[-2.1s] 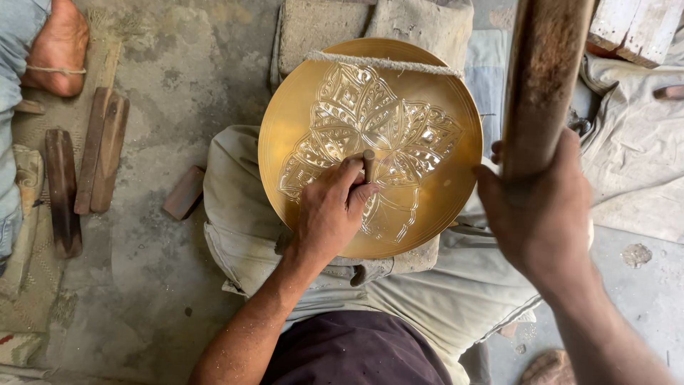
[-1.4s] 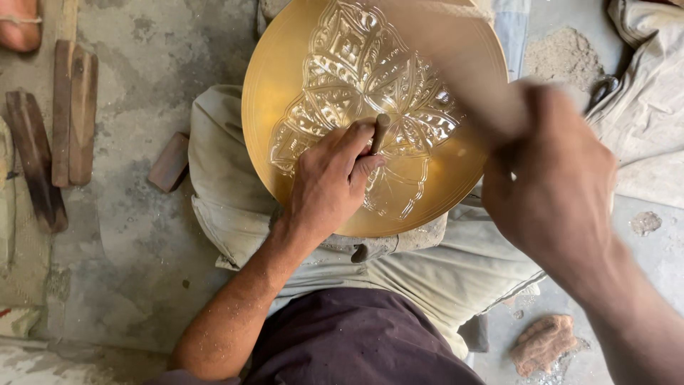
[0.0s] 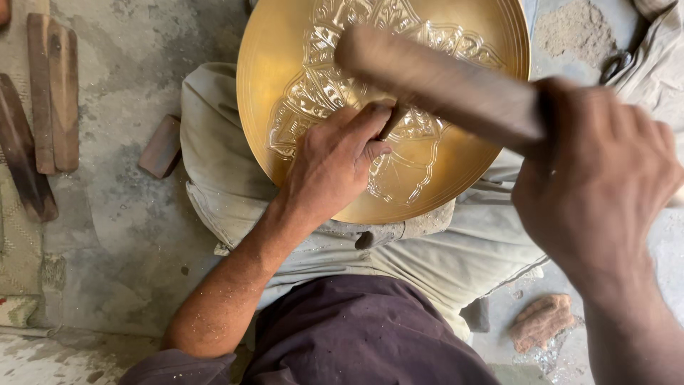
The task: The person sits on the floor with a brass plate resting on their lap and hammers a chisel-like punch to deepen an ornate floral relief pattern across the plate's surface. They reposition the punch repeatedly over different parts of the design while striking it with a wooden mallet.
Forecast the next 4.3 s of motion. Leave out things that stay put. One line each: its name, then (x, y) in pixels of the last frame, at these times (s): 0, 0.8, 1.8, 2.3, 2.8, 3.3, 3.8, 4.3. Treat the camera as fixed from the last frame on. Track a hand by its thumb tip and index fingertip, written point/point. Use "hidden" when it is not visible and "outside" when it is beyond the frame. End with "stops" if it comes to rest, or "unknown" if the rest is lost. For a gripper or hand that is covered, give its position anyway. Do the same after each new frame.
chisel-like engraving punch: (391, 121) (401, 129) (379, 136) (382, 134) (385, 131) (390, 129) stops
wooden bar mallet: (465, 94) (539, 129) (582, 150) (569, 111) (546, 128) (587, 127) (532, 140) (512, 125)
left hand: (388, 144)/(396, 105) (388, 149)/(399, 120) (381, 158)/(381, 122) (385, 157)/(389, 112) (387, 153)/(387, 116) (385, 154)/(389, 115) (386, 148)/(397, 112) (384, 151)/(398, 106)
right hand: (544, 129)/(546, 99) (546, 182)/(575, 146) (526, 185)/(556, 157) (543, 169)/(557, 132) (541, 157)/(546, 127) (526, 158)/(563, 97) (532, 161)/(545, 130) (526, 151)/(559, 109)

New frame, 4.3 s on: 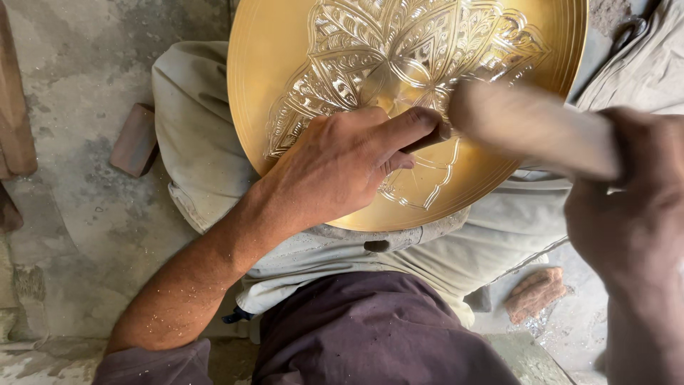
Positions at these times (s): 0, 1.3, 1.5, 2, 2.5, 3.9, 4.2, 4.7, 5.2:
chisel-like engraving punch: (424, 139) (409, 142) (410, 140) (409, 140) (409, 144) (391, 146) (394, 143) (394, 148) (405, 157)
wooden bar mallet: (556, 134) (618, 164) (613, 159) (603, 147) (584, 163) (509, 151) (610, 145) (521, 163) (594, 143)
left hand: (414, 166)/(434, 119) (411, 168)/(419, 118) (408, 168)/(420, 115) (404, 166)/(418, 117) (404, 170)/(420, 122) (390, 164)/(399, 118) (388, 166)/(403, 118) (389, 164)/(410, 120) (404, 176)/(412, 144)
right hand: (568, 162)/(619, 122) (588, 190)/(590, 173) (587, 178)/(598, 159) (566, 180)/(578, 154) (561, 196)/(569, 165) (573, 200)/(568, 154) (588, 214)/(581, 161) (583, 212)/(579, 184) (571, 206)/(572, 195)

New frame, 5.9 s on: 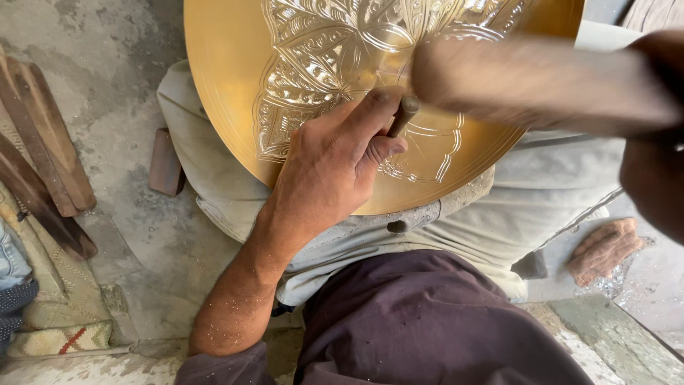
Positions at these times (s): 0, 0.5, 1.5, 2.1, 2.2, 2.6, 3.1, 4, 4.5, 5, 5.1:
chisel-like engraving punch: (400, 120) (399, 119) (403, 121) (403, 123) (404, 121) (407, 118) (410, 119) (350, 133) (266, 220) (396, 68) (396, 58)
wooden bar mallet: (556, 88) (560, 87) (594, 82) (547, 106) (663, 80) (614, 81) (649, 116) outside (682, 169) outside outside
left hand: (399, 138)/(407, 100) (403, 136)/(413, 96) (404, 146)/(407, 106) (400, 143)/(409, 103) (400, 143)/(408, 103) (400, 142)/(410, 104) (396, 139)/(412, 98) (370, 143)/(354, 114) (300, 229)/(273, 207) (424, 83)/(392, 45) (422, 77)/(395, 32)
right hand: (605, 117)/(610, 93) (598, 116)/(604, 86) (614, 116)/(624, 73) (613, 129)/(614, 76) (588, 131)/(607, 96) (602, 133)/(609, 111) (590, 135)/(620, 90) (596, 157)/(613, 137) (613, 185)/(634, 174) outside outside

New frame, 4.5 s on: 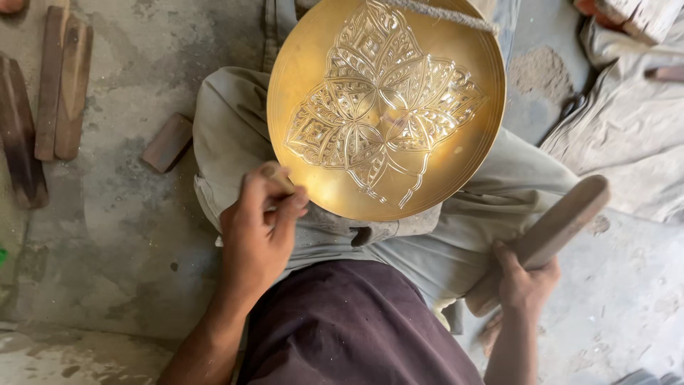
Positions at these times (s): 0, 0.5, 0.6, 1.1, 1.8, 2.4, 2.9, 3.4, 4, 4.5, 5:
chisel-like engraving punch: (281, 181) (389, 116) (391, 111) (375, 118) (378, 123) (378, 122) (377, 119) (393, 119) (388, 122) (363, 133) (355, 148)
wooden bar mallet: (541, 244) (589, 162) (585, 130) (477, 88) (472, 86) (476, 75) (478, 66) (581, 67) (578, 87) (451, 107) (400, 102)
left hand: (303, 193)/(288, 175) (402, 129)/(391, 103) (402, 125)/(394, 98) (395, 128)/(381, 117) (394, 128)/(382, 114) (393, 130)/(380, 118) (388, 128)/(378, 114) (401, 135)/(396, 111) (396, 136)/(389, 114) (382, 142)/(368, 130) (376, 154)/(364, 156)
right hand: (503, 246)/(517, 244) (540, 198)/(575, 171) (556, 173)/(595, 129) (568, 72)/(546, 40) (558, 69)/(536, 53) (560, 78)/(546, 53) (564, 82)/(546, 55) (581, 116)/(578, 89) (550, 136)/(554, 115) (529, 132)/(525, 106) (514, 127)/(500, 100)

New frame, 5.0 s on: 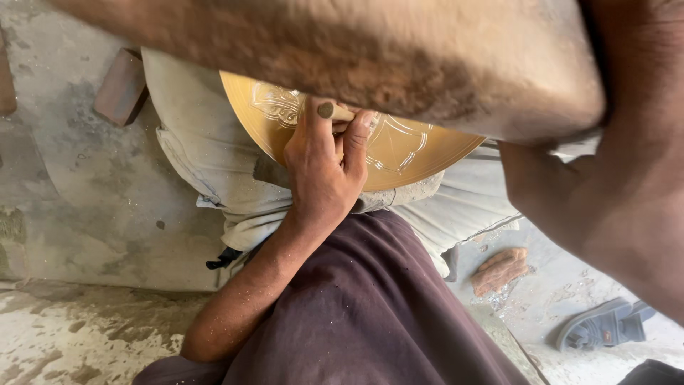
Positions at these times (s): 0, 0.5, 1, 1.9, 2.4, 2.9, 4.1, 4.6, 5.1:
chisel-like engraving punch: (338, 112) (410, 104) (444, 141) (371, 91) (363, 100) (343, 118) (340, 109) (340, 114) (340, 118)
wooden bar mallet: (395, 53) (543, 116) (532, 206) (552, 76) (468, 71) (436, 74) (424, 69) stops
left hand: (364, 121)/(349, 121) (407, 115)/(410, 92) (416, 122)/(441, 123) (382, 109)/(371, 79) (375, 109)/(356, 94) (364, 115)/(345, 100) (364, 117)/(345, 115) (359, 121)/(348, 110) (364, 122)/(348, 107)
right hand: (550, 95)/(538, 55) (571, 146)/(578, 120) (478, 211)/(510, 202) (552, 110)/(567, 95) (548, 68)/(556, 46) (521, 64)/(519, 41) (530, 68)/(510, 34) (542, 70)/(523, 30) (524, 69)/(519, 17)

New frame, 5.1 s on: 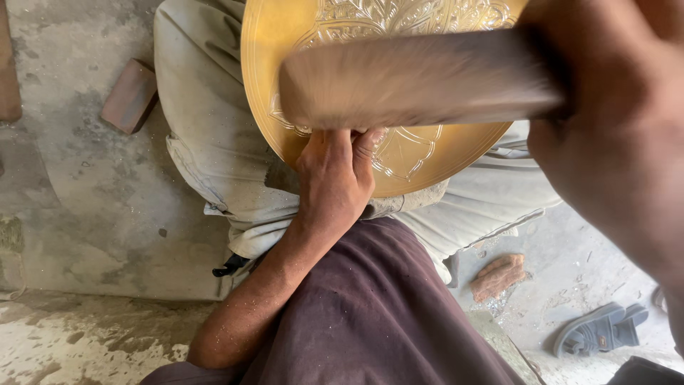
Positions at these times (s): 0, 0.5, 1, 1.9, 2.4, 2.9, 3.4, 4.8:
engraved brass plate: (398, 45) (398, 45) (398, 45) (398, 45) (398, 45) (398, 45) (369, 81) (374, 72)
chisel-like engraving punch: (355, 127) (355, 132) (360, 129) (367, 123) (334, 137) (164, 157) (82, 203) (274, 141)
wooden bar mallet: (444, 79) (450, 85) (451, 97) (583, 90) (501, 115) (453, 224) (397, 272) (406, 214)
left hand: (379, 131)/(363, 117) (373, 133)/(358, 122) (372, 139)/(355, 123) (384, 136)/(366, 124) (359, 142)/(345, 128) (194, 151)/(157, 141) (110, 197)/(62, 189) (295, 151)/(276, 126)
right hand: (537, 83)/(535, 36) (541, 82)/(525, 38) (555, 107)/(539, 63) (518, 100)/(528, 72) (582, 144)/(589, 111) (457, 204)/(515, 190) (416, 130)/(541, 111) (396, 216)/(438, 191)

